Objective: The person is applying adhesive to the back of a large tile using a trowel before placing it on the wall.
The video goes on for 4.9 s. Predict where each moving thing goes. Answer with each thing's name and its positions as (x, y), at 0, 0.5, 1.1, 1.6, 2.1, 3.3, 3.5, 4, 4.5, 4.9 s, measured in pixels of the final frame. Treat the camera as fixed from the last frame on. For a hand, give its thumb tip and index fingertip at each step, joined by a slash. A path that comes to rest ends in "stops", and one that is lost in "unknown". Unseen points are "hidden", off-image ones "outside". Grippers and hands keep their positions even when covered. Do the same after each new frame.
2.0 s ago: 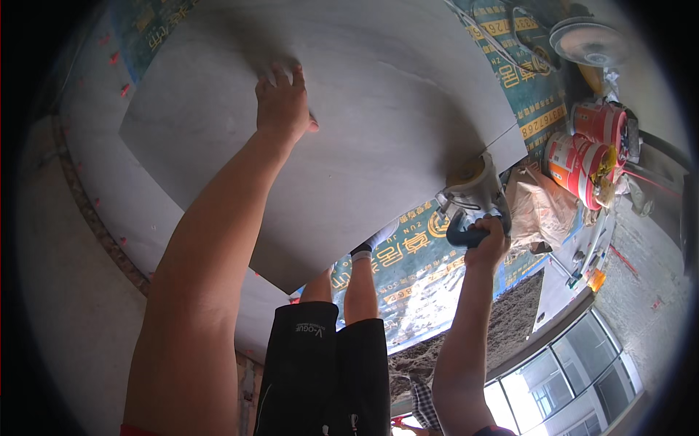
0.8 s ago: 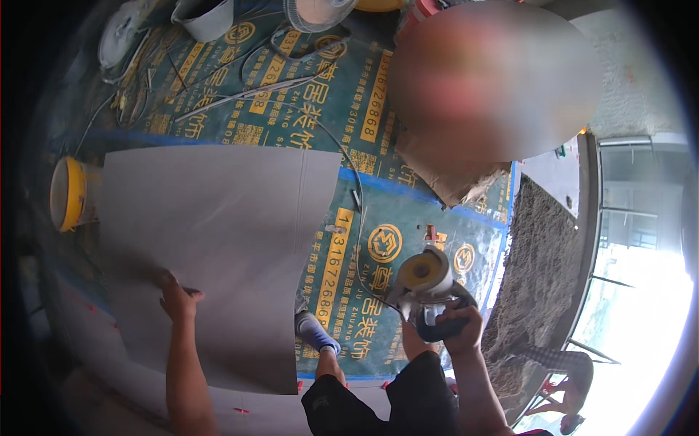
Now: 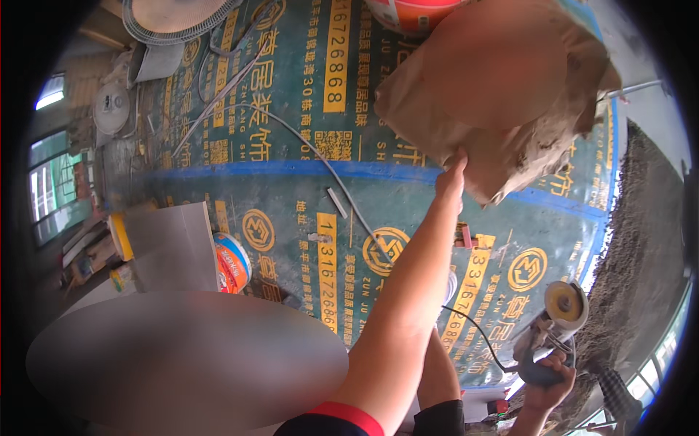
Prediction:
handheld electric tile cutter: (553, 329) (536, 345) (498, 333) (312, 372) (207, 331) (213, 322) (213, 321) (216, 315) (222, 315) (223, 315)
brown paper sack: (497, 98) (437, 122) (303, 191) (309, 254) (248, 327) stops
left hand: (462, 151)/(456, 172) (352, 181)/(354, 178) (289, 297)/(298, 297) (318, 322)/(327, 325) (208, 313)/(199, 311) (209, 315)/(199, 308) stops
right hand: (565, 366)/(563, 356) (554, 374)/(553, 365) (523, 376)/(530, 337) (331, 433)/(335, 414) (218, 369)/(218, 352) (220, 349)/(222, 342) (221, 348)/(220, 340) (224, 340)/(223, 336) stops

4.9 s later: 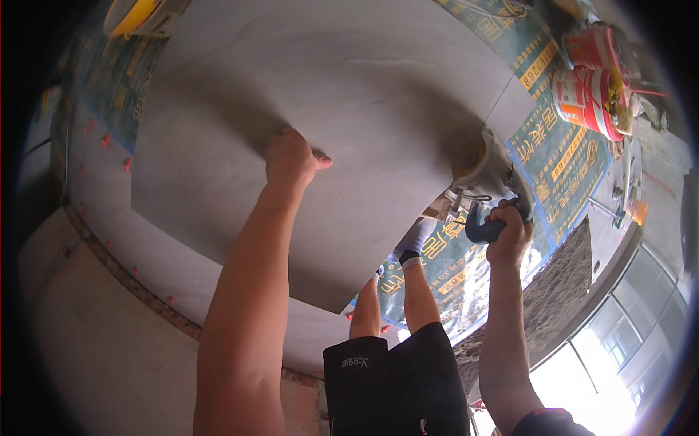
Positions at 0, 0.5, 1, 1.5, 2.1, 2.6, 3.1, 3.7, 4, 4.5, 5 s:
handheld electric tile cutter: (487, 183) (486, 186) (485, 190) (481, 193) (479, 196) (476, 199) (473, 203) (466, 209) stops
right hand: (501, 211)/(505, 206) (500, 213)/(503, 208) (498, 218)/(503, 213) (496, 221)/(501, 213) (494, 225)/(499, 217) (491, 228)/(493, 223) (488, 234)/(490, 227) (482, 241)/(486, 233) stops

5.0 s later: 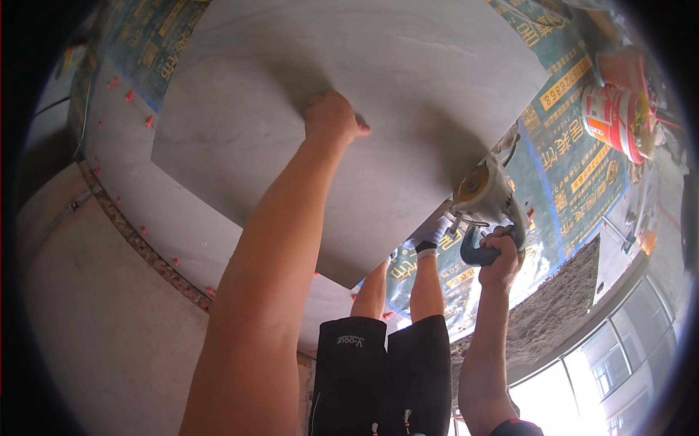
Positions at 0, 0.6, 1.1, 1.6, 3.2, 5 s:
large gray tile: (344, 100) (344, 100) (344, 100) (344, 100) (312, 75) (322, 82)
handheld electric tile cutter: (487, 205) (484, 209) (479, 212) (482, 216) (534, 263) (518, 211)
left hand: (362, 128)/(327, 110) (365, 128)/(331, 114) (361, 128)/(332, 113) (359, 126)/(332, 107) (307, 175)/(282, 175) (318, 247)/(312, 246)
right hand: (498, 239)/(502, 232) (491, 245)/(496, 234) (487, 246)/(492, 235) (481, 251)/(487, 242) (536, 269)/(533, 268) (458, 129)/(454, 127)

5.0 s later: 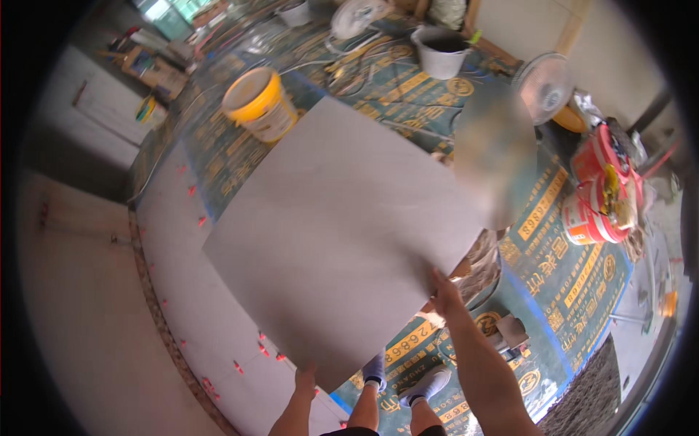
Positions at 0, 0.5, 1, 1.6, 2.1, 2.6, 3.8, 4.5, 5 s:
large gray tile: (339, 234) (357, 259) (395, 328) (212, 401) (158, 319) (260, 324) (169, 244) (285, 211) (180, 200)
left hand: (314, 362)/(310, 363) (325, 379)/(319, 377) outside outside (128, 386)/(140, 384) (156, 421)/(188, 407) (70, 382)/(74, 313) (74, 346)/(92, 287) (151, 6)/(174, 59)
right hand: (432, 270)/(434, 270) (453, 308)/(448, 312) (515, 389)/(504, 381) (411, 198)/(416, 263) (270, 21)/(283, 90) (496, 64)/(480, 90) (118, 117)/(187, 73) (183, 378)/(192, 377) (169, 358)/(157, 352)

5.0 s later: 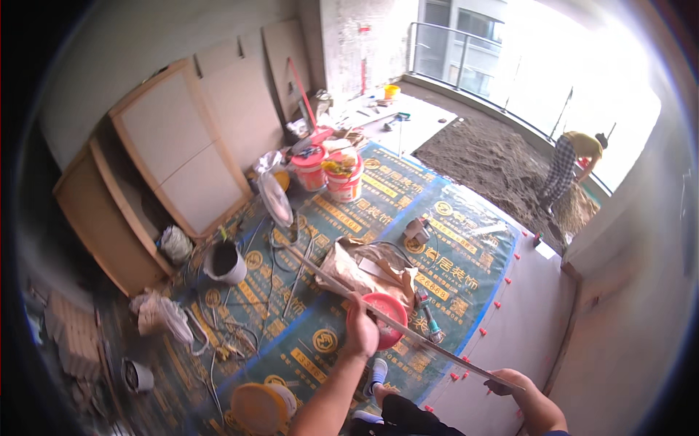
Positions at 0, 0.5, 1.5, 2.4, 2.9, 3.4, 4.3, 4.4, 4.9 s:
large gray tile: (399, 327) (379, 328) (361, 316) (354, 320) (362, 328) stops
gray adhesive bucket: (224, 263) (224, 263) (224, 263) (224, 263) (224, 263) (224, 263) (235, 261) (240, 257) (300, 261)
trowel with green handle: (223, 233) (223, 233) (223, 233) (223, 233) (223, 233) (223, 233) (223, 233) (223, 233) (300, 297)
left hand: (347, 294)/(369, 287) (260, 256)/(293, 262) (294, 269)/(287, 273) (277, 320)/(269, 316) (214, 324)/(210, 328) (225, 283)/(229, 291) (216, 248)/(212, 248) (219, 244)/(214, 244) (272, 240)/(270, 236)
right hand: (489, 371)/(490, 377) (476, 390)/(480, 401) (436, 415)/(431, 432) (382, 416)/(392, 426) (311, 376)/(310, 380) (248, 325)/(249, 332) (246, 355)/(247, 359) (249, 348)/(253, 352) (278, 296)/(297, 294)

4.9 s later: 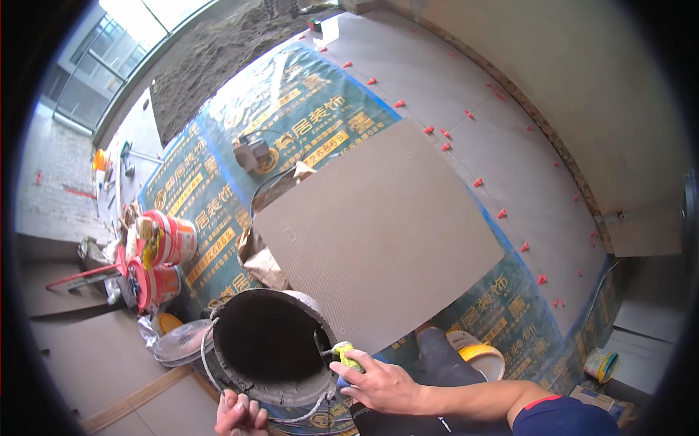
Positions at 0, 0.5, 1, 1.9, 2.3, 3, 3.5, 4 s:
gray adhesive bucket: (273, 347) (351, 242) (354, 251) (388, 224) (389, 219) (412, 205) (415, 212) (410, 218)
trowel with green handle: (342, 353) (407, 253) (424, 253) (450, 195) (456, 174) (434, 160) (453, 197) (449, 260)
left hand: (239, 403)/(232, 405) (319, 277)/(306, 282) (289, 273)/(292, 279) (333, 216)/(338, 225) (329, 185)/(334, 204) (384, 164)/(383, 180) (386, 162)/(381, 181) (369, 181)/(365, 202)
right hand: (344, 391)/(338, 359) (439, 280)/(441, 261) (467, 261)/(462, 244) (483, 221)/(485, 206) (488, 196)/(483, 185) (457, 170)/(454, 165) (467, 204)/(465, 199) (460, 265)/(461, 264)

